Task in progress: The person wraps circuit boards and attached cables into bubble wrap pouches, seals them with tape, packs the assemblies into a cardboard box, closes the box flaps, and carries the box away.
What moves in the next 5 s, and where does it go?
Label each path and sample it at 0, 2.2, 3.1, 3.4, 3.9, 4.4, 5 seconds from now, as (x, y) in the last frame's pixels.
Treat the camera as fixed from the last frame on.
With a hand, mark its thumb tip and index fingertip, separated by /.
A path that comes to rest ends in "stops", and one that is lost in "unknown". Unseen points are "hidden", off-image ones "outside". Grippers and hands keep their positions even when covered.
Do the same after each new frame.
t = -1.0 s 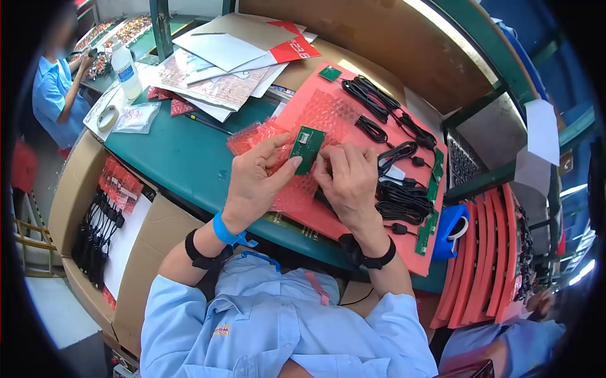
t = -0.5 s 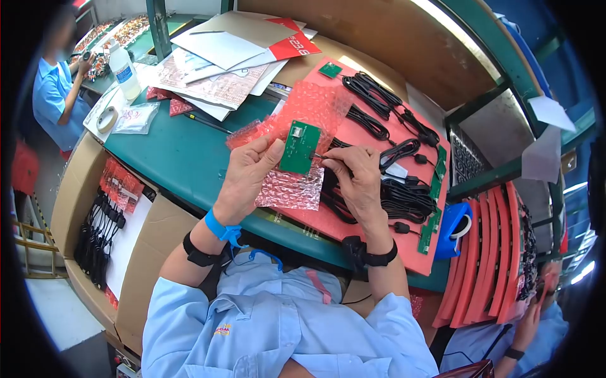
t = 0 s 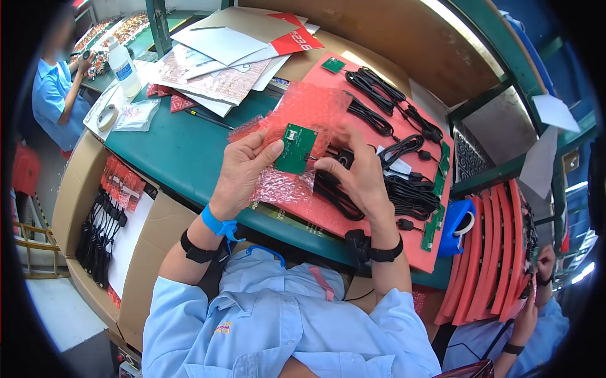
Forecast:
green circuit board with black cable: (295, 149) (338, 120) (370, 143) (372, 150) (322, 91) hidden hidden
red bubble wrap pouch: (298, 142) (417, 156) (398, 147) (393, 150) (336, 85) (293, 109) (296, 108)
green circuit board with black cable: (332, 65) (332, 65) (332, 65) (332, 65) (332, 65) (332, 56) (471, 76)
small piece of white tape: hidden (459, 236) (391, 175) (362, 158) (333, 99) (279, 109) (289, 108)
left hand: (280, 142)/(288, 131) (336, 134)/(337, 118) (373, 160)/(369, 140) (370, 170)/(368, 147) (329, 97)/(322, 102) (258, 115)/(263, 110) (256, 112)/(256, 106)
right hand: (322, 146)/(326, 136) (461, 243)/(458, 242) (413, 183)/(445, 150) (385, 162)/(415, 129) (362, 75)/(358, 74) (343, 61)/(345, 62) (465, 92)/(459, 93)

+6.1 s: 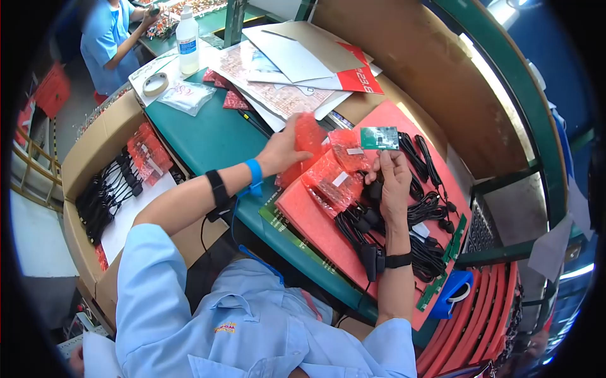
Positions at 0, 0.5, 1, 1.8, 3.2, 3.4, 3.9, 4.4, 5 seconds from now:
green circuit board with black cable: (380, 138) (370, 138) (401, 138) (338, 170) (315, 188) (315, 185) (308, 189) (311, 187) (312, 186)
red bubble wrap pouch: (305, 142) (323, 142) (274, 124) (326, 186) (309, 190) (309, 192) (304, 201) stops
left hand: (309, 155)/(300, 114) (327, 164)/(317, 131) (270, 126)/(269, 111) (322, 168)/(337, 173) (308, 183)/(320, 174) stops
right hand: (384, 152)/(379, 157) (383, 153)/(379, 158) (402, 156)/(397, 156) (354, 187)/(355, 178) (340, 192)/(353, 163) (337, 197)/(339, 175) (336, 196)/(335, 169) (335, 196)/(335, 175) (336, 196)/(338, 182)

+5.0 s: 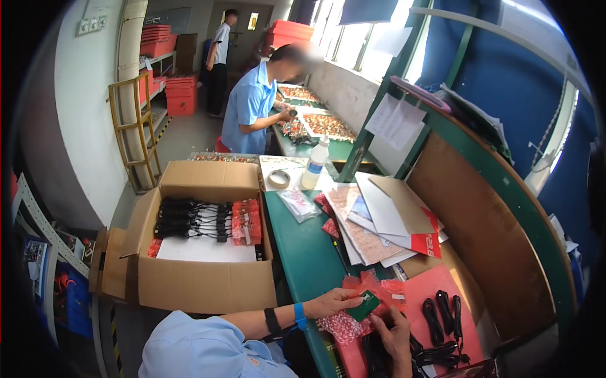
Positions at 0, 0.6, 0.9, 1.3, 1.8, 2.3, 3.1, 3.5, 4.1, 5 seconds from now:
red bubble wrap pouch: (352, 317) (353, 316) (353, 317) (353, 316) (353, 316) (353, 316) (361, 312) (364, 309) (373, 300) (371, 304)
left hand: (362, 302)/(372, 299) (361, 301)/(370, 298) (360, 301)/(370, 299) (360, 301)/(370, 299) (360, 300)/(370, 301) (361, 301)/(370, 300) (367, 296)/(376, 297) (373, 290)/(382, 292) (373, 285)/(382, 289) (380, 293)/(387, 287)

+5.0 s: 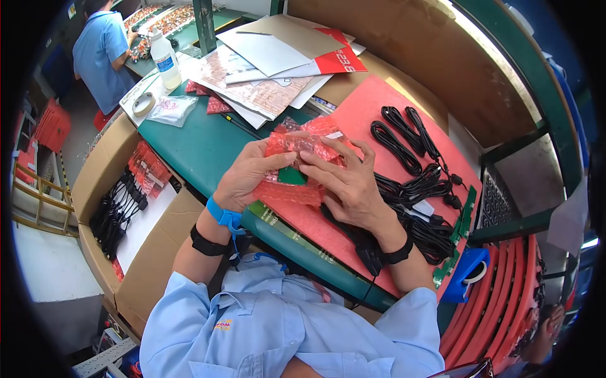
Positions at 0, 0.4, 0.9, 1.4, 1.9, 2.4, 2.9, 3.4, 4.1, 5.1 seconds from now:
green circuit board with black cable: (293, 172) (308, 166) (327, 139) (332, 141) hidden hidden hidden hidden hidden hidden
red bubble wrap pouch: (294, 170) (305, 162) (325, 138) (331, 138) (329, 138) (320, 140) (330, 135) (336, 149) (338, 133) (322, 180)
small piece of white tape: hidden hidden hidden hidden hidden (468, 292) (443, 304) (345, 177) (349, 138) (316, 171)
bunch of black cables with red-wrapped boards: hidden hidden hidden hidden hidden hidden hidden hidden (369, 201) (384, 208)
left hand: (293, 152)/(304, 136) (304, 159)/(316, 140) (327, 153)/(333, 140) (339, 158)/(345, 140) (335, 156)/(335, 140) (324, 150)/(324, 139) (338, 154)/(336, 137) (343, 167)/(338, 143) (341, 134)/(343, 126) (314, 180)/(328, 152)
right hand: (322, 186)/(305, 172) (317, 180)/(326, 177) (341, 159)/(353, 159) (339, 145)/(354, 140) (497, 257)/(496, 254) (470, 294)/(468, 291) (450, 305)/(448, 308) (359, 180)/(382, 138) (428, 143)/(428, 117) (435, 234)/(445, 215)

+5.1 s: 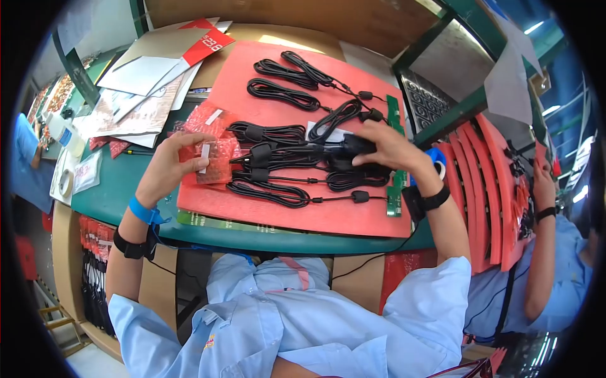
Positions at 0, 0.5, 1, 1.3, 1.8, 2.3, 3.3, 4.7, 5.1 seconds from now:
bunch of black cables with red-wrapped boards: (279, 156) (266, 162) (262, 137) (266, 133) (272, 129) (274, 135) (252, 135) (266, 170) (250, 183)
left hand: (205, 165)/(208, 133) (215, 181)/(206, 146) (206, 139)/(209, 116) (208, 138)/(214, 114) (203, 136)/(204, 109) (208, 128)/(207, 104) (196, 148)/(195, 131) (209, 180)/(207, 153) (202, 204)/(200, 168)
right hand: (361, 155)/(362, 133) (364, 176)/(359, 152) (356, 140)/(347, 120) (351, 138)/(340, 114) (360, 120)/(355, 103) (348, 158)/(350, 142) (338, 122)/(326, 110) (362, 192)/(349, 167) (367, 183)/(358, 154)

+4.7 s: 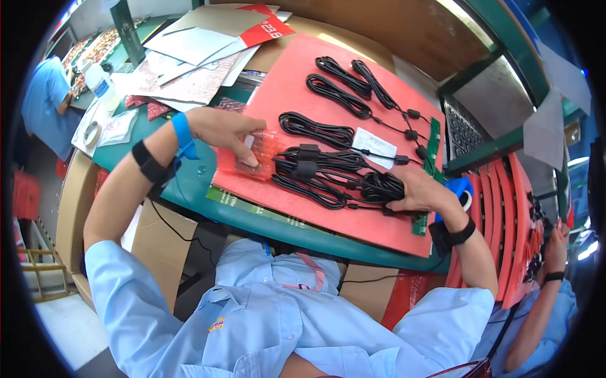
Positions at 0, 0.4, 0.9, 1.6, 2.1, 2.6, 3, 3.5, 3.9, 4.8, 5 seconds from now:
bunch of black cables with red-wrapped boards: (317, 165) (317, 171) (312, 172) (292, 186) (395, 139) (398, 107) (90, 181) (109, 248) (118, 240) (110, 243) (108, 243)
left hand: (255, 163)/(256, 135) (245, 184)/(250, 148) (243, 190)/(257, 143) (229, 191)/(227, 113) (235, 221)/(220, 95) (310, 255)/(349, 162) (187, 284)/(168, 218) (117, 295)/(97, 271) (123, 289)/(98, 266) (133, 204)/(114, 193) (133, 205)/(109, 192)
right hand: (397, 206)/(389, 179) (404, 198)/(403, 169) (382, 215)/(381, 167) (236, 195)/(234, 147) (384, 82)/(380, 35) unknown

